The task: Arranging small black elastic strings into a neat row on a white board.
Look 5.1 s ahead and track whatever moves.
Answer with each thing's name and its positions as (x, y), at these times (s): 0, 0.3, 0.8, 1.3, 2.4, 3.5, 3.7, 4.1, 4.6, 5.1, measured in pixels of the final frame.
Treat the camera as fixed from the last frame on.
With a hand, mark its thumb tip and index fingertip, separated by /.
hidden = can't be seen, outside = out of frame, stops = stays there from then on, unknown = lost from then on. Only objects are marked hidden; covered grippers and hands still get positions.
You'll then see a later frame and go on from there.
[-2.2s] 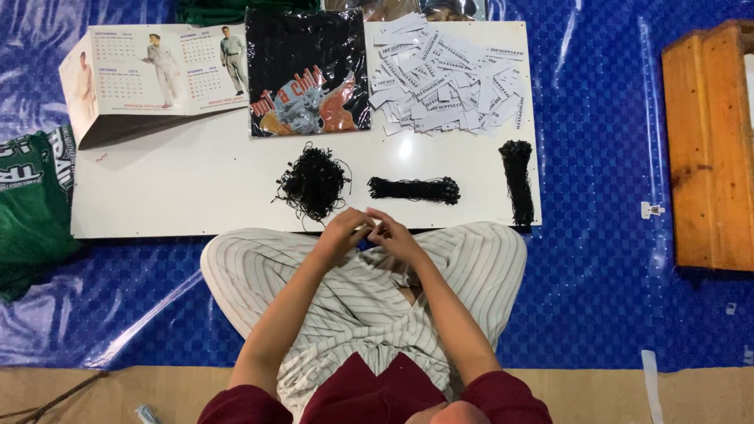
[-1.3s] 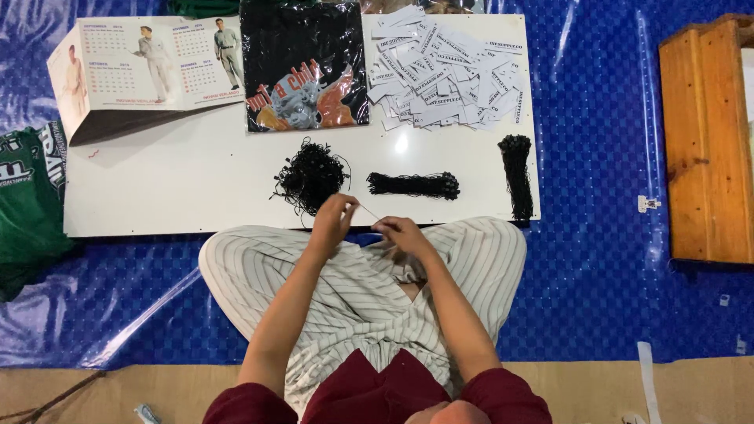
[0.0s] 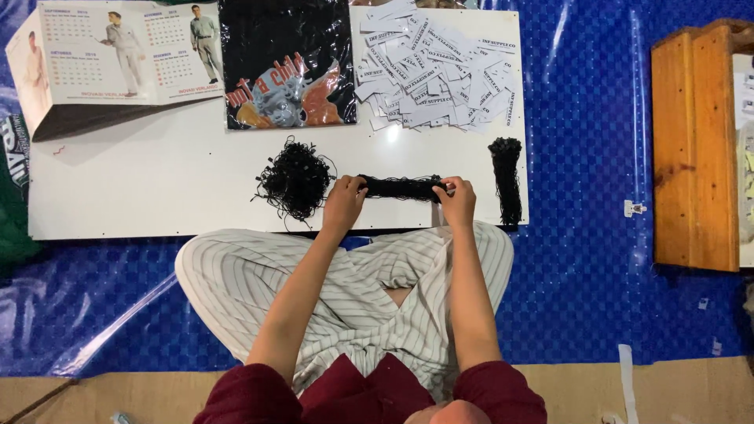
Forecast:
black elastic string: hidden hidden (290, 172) (334, 203) (351, 204) (386, 220) (392, 212) (403, 186) hidden hidden
left hand: (366, 190)/(362, 183) (332, 183)/(331, 175) (292, 161)/(287, 159) (369, 215)/(367, 211) (317, 190)/(310, 188) (380, 228)/(376, 223) (371, 222)/(369, 217) (364, 190)/(361, 187) (347, 192)/(345, 184) (296, 211)/(292, 192)
right hand: (436, 186)/(444, 183) (437, 185)/(447, 181) (439, 184)/(449, 180) (384, 213)/(386, 200) (384, 218)/(383, 215) (393, 212)/(393, 207) (415, 203)/(415, 200) (446, 185)/(447, 183) (440, 183)/(451, 178) (439, 183)/(451, 178)

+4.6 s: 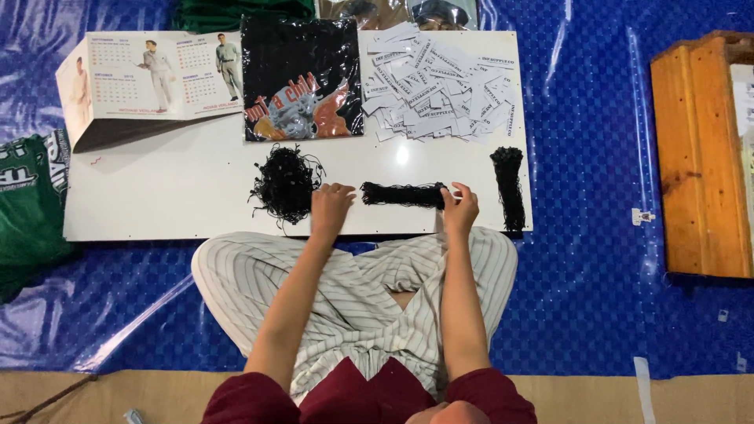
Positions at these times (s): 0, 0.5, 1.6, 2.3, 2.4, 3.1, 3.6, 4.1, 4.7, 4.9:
black elastic string: hidden hidden (327, 205) (343, 217) (346, 218) (389, 201) (408, 190) hidden hidden hidden
left hand: (354, 198)/(352, 190) (306, 216)/(302, 198) (351, 210)/(350, 207) (364, 224)/(366, 220) (365, 222)/(366, 214) (356, 201)/(356, 198) (371, 194)/(369, 192) (326, 195)/(325, 190) (315, 202)/(312, 196) (311, 179)/(311, 178)
right hand: (443, 189)/(454, 184) (442, 189)/(453, 185) (416, 199)/(418, 191) (366, 221)/(366, 215) (366, 220)/(367, 216) (427, 194)/(427, 192) (448, 191)/(449, 191) stops

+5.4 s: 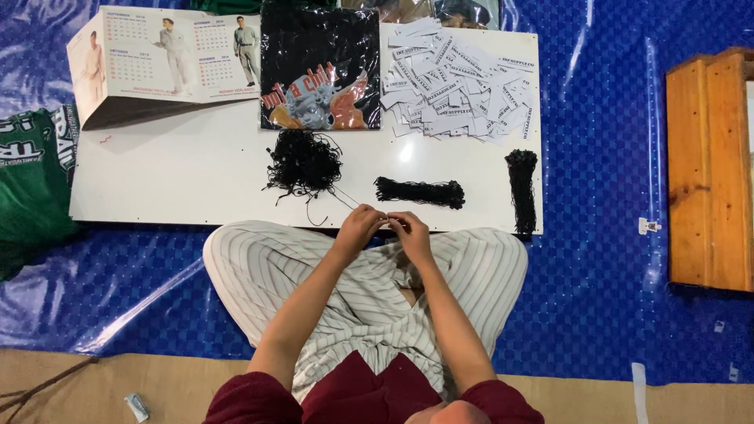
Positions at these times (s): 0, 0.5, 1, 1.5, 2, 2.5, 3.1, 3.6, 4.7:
black elastic string: (358, 207) (360, 210) (394, 203) (421, 192) (421, 189) hidden hidden hidden hidden
left hand: (386, 221)/(385, 218) (384, 222)/(386, 210) (362, 201)/(363, 199) (380, 193)/(381, 190) (383, 190)/(384, 185) (329, 202)/(329, 195) (374, 217)/(372, 217) stops
right hand: (390, 217)/(386, 213) (390, 216)/(388, 217) (437, 205)/(434, 207) (464, 193)/(466, 195) (460, 193)/(463, 196) (458, 195)/(464, 193) (385, 224)/(385, 223) (378, 222)/(382, 222) (378, 218)/(383, 220)

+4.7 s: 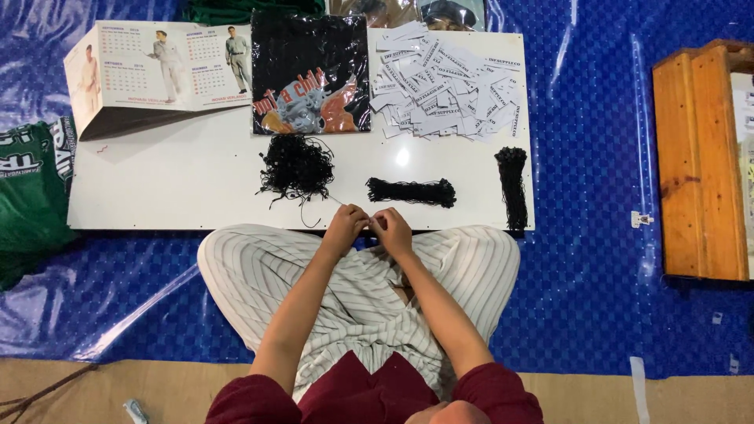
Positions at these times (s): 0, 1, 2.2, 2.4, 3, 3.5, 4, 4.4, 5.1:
black elastic string: (351, 211) (385, 204) hidden hidden hidden hidden hidden hidden hidden
black elastic string: hidden hidden hidden hidden (322, 193) (344, 209) (394, 199) (409, 187) hidden
left hand: (368, 220)/(368, 217) (356, 208)/(355, 205) (322, 197)/(318, 192) (304, 199)/(305, 198) (336, 205)/(340, 202) (371, 224)/(368, 220) (356, 203)/(352, 201) (371, 193)/(368, 190) (312, 176)/(303, 179)
right hand: (370, 218)/(375, 220) (415, 201)/(417, 196) (457, 187)/(453, 180) (457, 188)/(453, 180) (446, 188)/(440, 182) (375, 217)/(372, 215) (438, 197)/(444, 188) (451, 191)/(453, 181) (452, 192)/(457, 180)

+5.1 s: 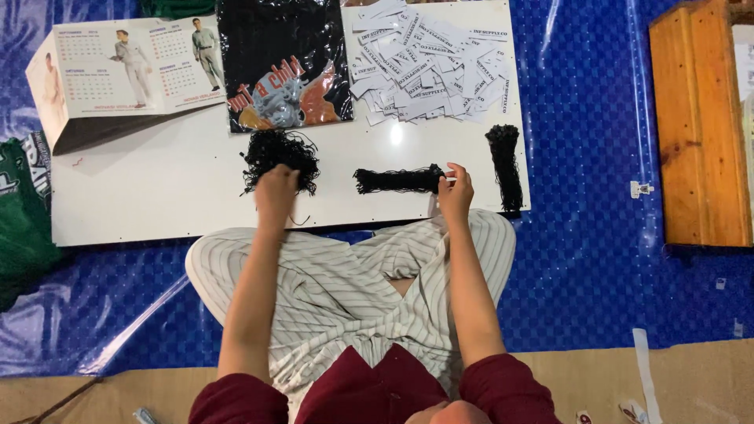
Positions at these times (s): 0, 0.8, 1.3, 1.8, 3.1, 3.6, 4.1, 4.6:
black elastic string: hidden hidden (272, 178) (340, 209) (399, 174) hidden hidden hidden
left hand: (297, 174)/(289, 177) (275, 190)/(272, 187) (264, 172)/(262, 170) (370, 215)/(370, 210) (363, 178)/(360, 175) (358, 179)/(352, 171) (304, 183)/(294, 174) (366, 196)/(362, 163)
right hand: (444, 179)/(449, 165) (444, 178)/(448, 166) (441, 180)/(444, 168) (371, 214)/(371, 202) (438, 170)/(437, 165) (435, 169)/(438, 165) (415, 183)/(423, 168) (429, 200)/(427, 164)

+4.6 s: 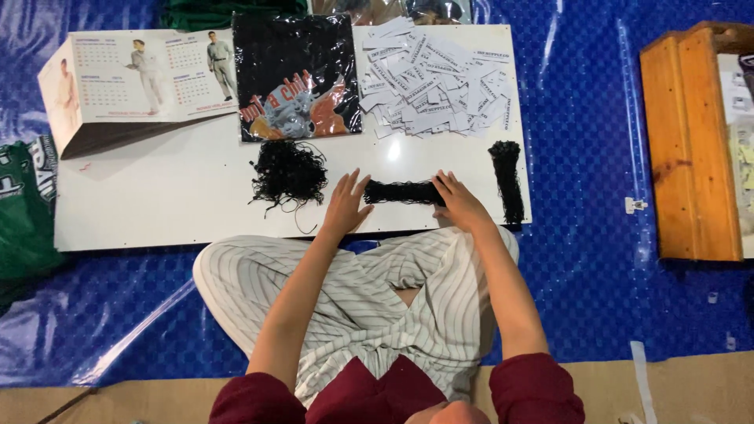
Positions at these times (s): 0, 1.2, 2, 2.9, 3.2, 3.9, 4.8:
bundle of straightened black strings: (405, 192) (412, 191) (409, 191) (434, 174) (437, 172) (444, 178) (451, 177)
left hand: (372, 207)/(369, 175) (378, 198)/(385, 185) (382, 198)/(387, 191) (412, 199)/(418, 192) (423, 204)/(420, 191) (436, 196)/(437, 199) (456, 155)/(452, 143)
right hand: (433, 213)/(432, 178) (446, 208)/(431, 179) (436, 203)/(426, 188) (457, 159)/(444, 155) (461, 167)/(449, 154) (437, 208)/(454, 201) (451, 213)/(458, 210)

